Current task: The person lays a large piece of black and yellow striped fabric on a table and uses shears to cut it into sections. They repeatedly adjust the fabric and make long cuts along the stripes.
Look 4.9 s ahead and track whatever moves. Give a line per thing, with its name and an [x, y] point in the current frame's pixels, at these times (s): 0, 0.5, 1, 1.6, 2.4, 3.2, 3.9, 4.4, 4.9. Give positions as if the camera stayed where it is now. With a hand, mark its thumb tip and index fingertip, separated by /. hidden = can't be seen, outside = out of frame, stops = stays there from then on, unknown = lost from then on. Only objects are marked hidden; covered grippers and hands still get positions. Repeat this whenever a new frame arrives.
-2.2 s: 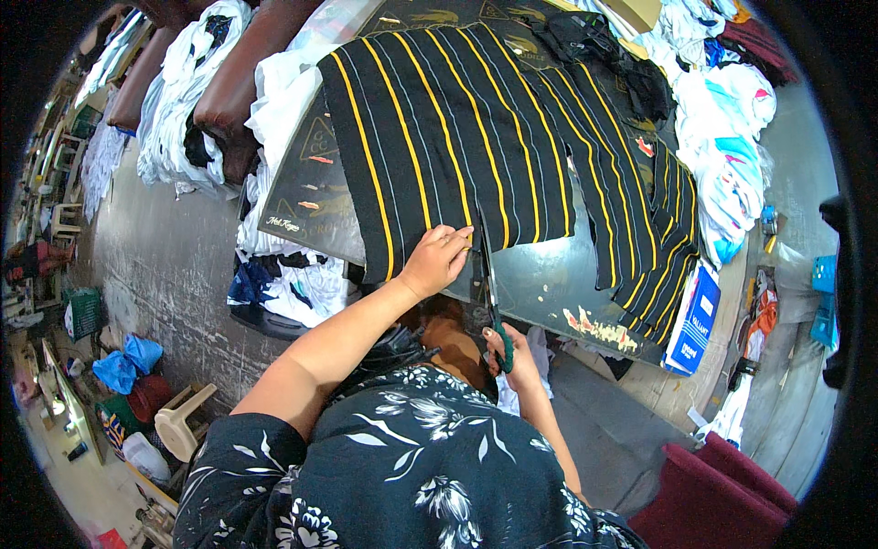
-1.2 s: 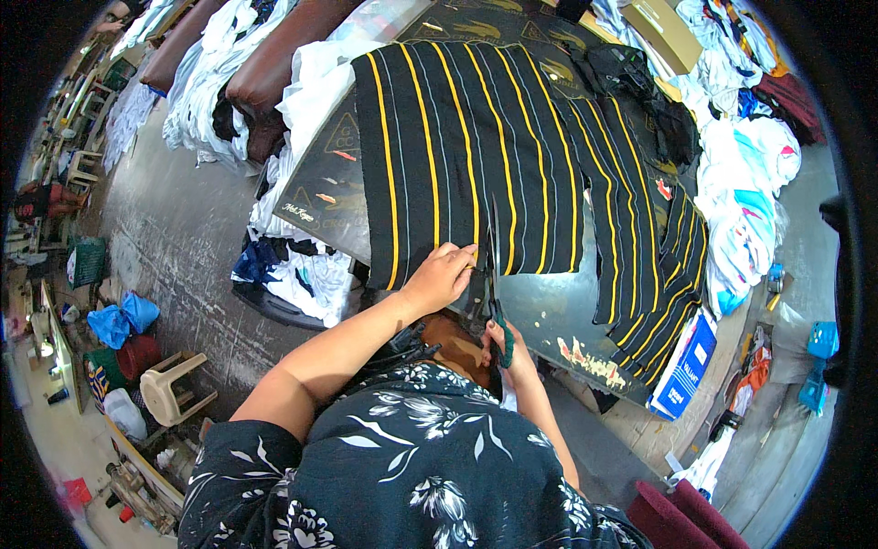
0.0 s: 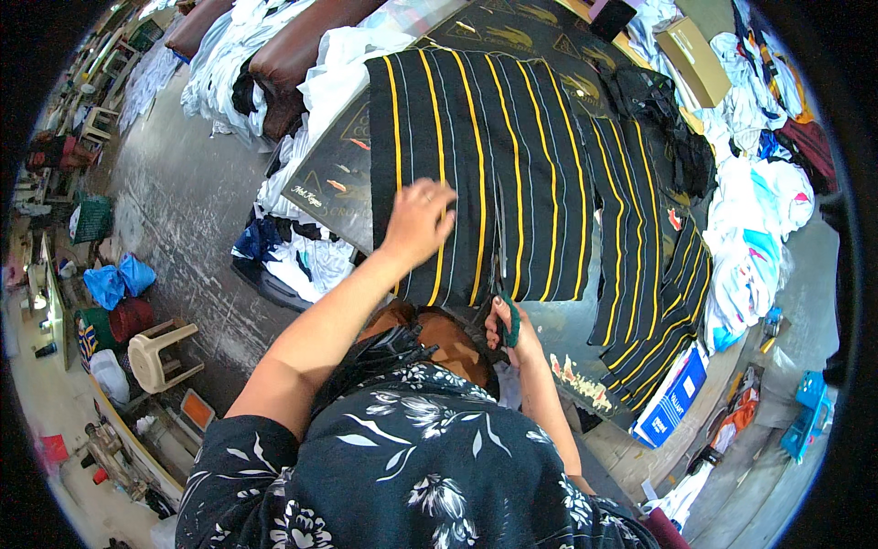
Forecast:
green-handled shears: [503, 285] [504, 261] [506, 236] [507, 218] [508, 214] [500, 193] [493, 160] [489, 152] [487, 146]
left hand: [452, 221]/[451, 201] [428, 206]/[425, 177] [428, 209]/[425, 179] [404, 168]/[400, 142] unknown
right hand: [495, 295]/[494, 311] [497, 266]/[497, 284] [498, 241]/[501, 262] [501, 227]/[501, 245] [499, 221]/[510, 240] [495, 197]/[499, 220] [486, 164]/[489, 188] [480, 154]/[483, 179] [475, 146]/[478, 167]

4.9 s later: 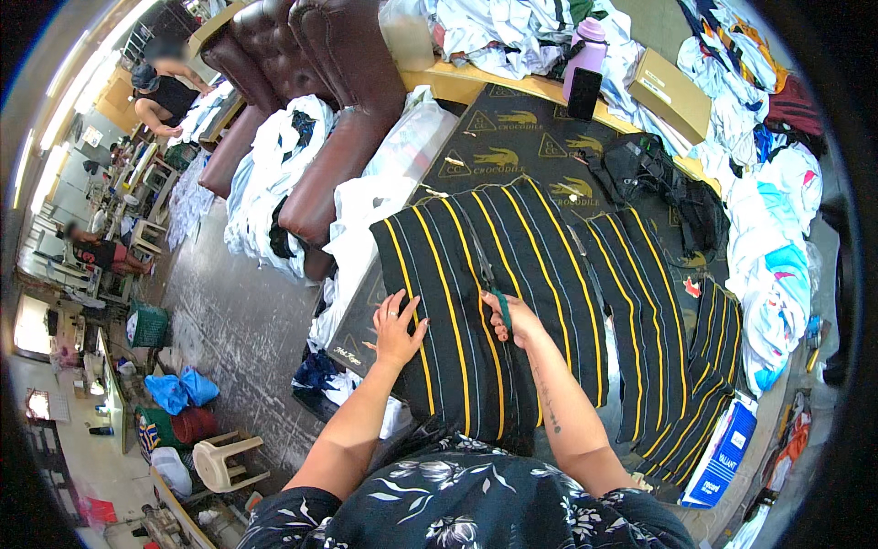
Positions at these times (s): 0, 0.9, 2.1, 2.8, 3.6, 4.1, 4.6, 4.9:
green-handled shears: [494, 287] [499, 264] [538, 264] [596, 332] stops
left hand: [425, 323]/[417, 299] [425, 323]/[418, 300] [428, 322]/[419, 298] [401, 325]/[384, 304] stops
right hand: [482, 291]/[490, 307] [488, 267]/[506, 283] [533, 298]/[543, 303] [581, 349]/[598, 355] [575, 354]/[593, 360] stops

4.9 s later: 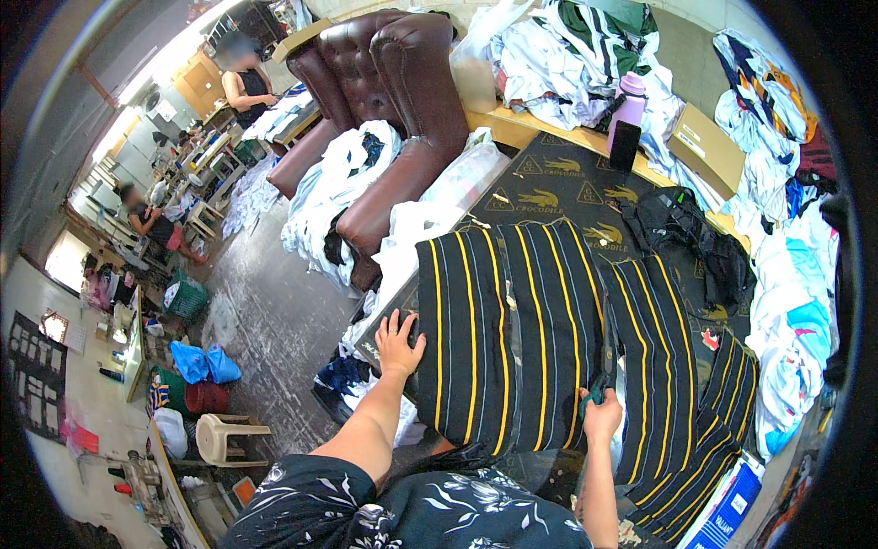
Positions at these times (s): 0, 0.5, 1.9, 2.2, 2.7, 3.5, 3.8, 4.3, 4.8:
right hand: [585, 391]/[601, 404] [584, 391]/[600, 402] [583, 395]/[599, 405] [583, 391]/[600, 402] [585, 389]/[603, 398] [594, 385]/[612, 393] stops

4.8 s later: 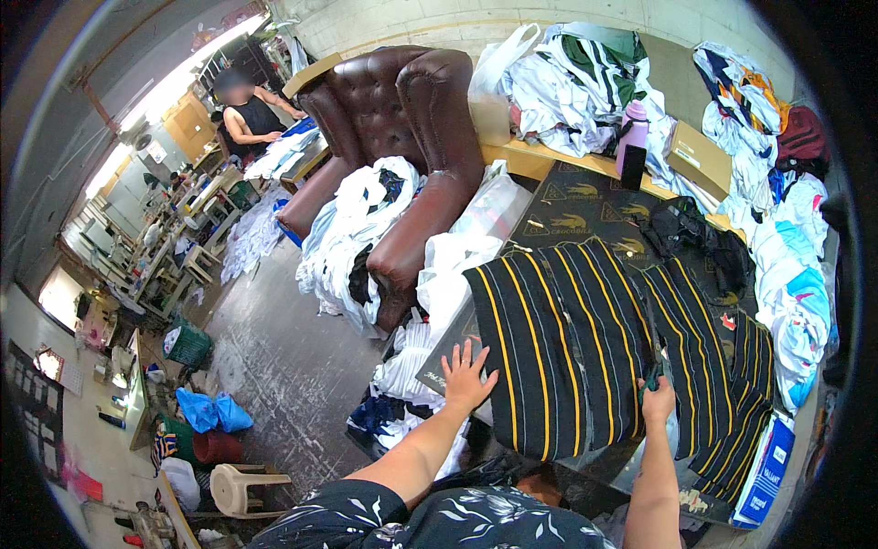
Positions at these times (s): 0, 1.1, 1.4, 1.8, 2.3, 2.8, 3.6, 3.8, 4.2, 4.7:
green-handled shears: [656, 362] [655, 364] [655, 364] [654, 364] [665, 375] [759, 457] [772, 473] stops
left hand: [495, 374]/[486, 347] [495, 373]/[486, 347] [496, 374]/[487, 348] [495, 373]/[487, 347] [481, 369]/[475, 345] [488, 359]/[480, 337] [510, 375]/[500, 356] [515, 364]/[514, 345] [474, 349]/[468, 344] [483, 352]/[473, 337]
right hand: [643, 380]/[658, 385] [642, 380]/[658, 386] [642, 381]/[658, 384] [643, 380]/[659, 386] [638, 384]/[647, 391] [740, 467]/[745, 472] [755, 489]/[758, 495] [756, 491]/[760, 490] [736, 409]/[737, 403] [564, 336]/[560, 317]

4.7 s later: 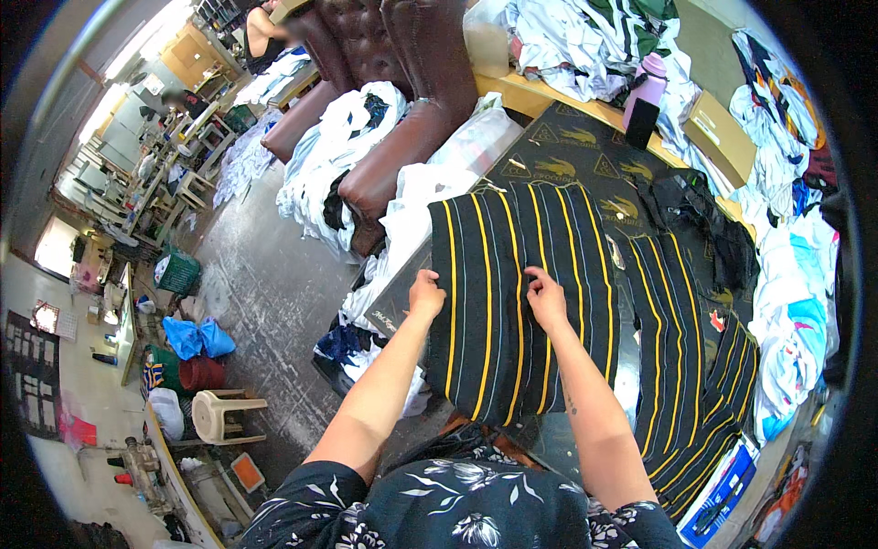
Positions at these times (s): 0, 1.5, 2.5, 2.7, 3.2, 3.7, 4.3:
left hand: [443, 294]/[434, 278] [438, 332]/[420, 321] [428, 281]/[433, 265] [433, 277]/[450, 258] [439, 274]/[438, 257] [444, 244]/[446, 238] [475, 278]/[466, 250]
right hand: [531, 291]/[529, 270] [563, 344]/[577, 320] [505, 285]/[503, 264] [503, 272]/[499, 253] [508, 274]/[508, 269] [511, 245]/[518, 242] [512, 247]/[516, 245]

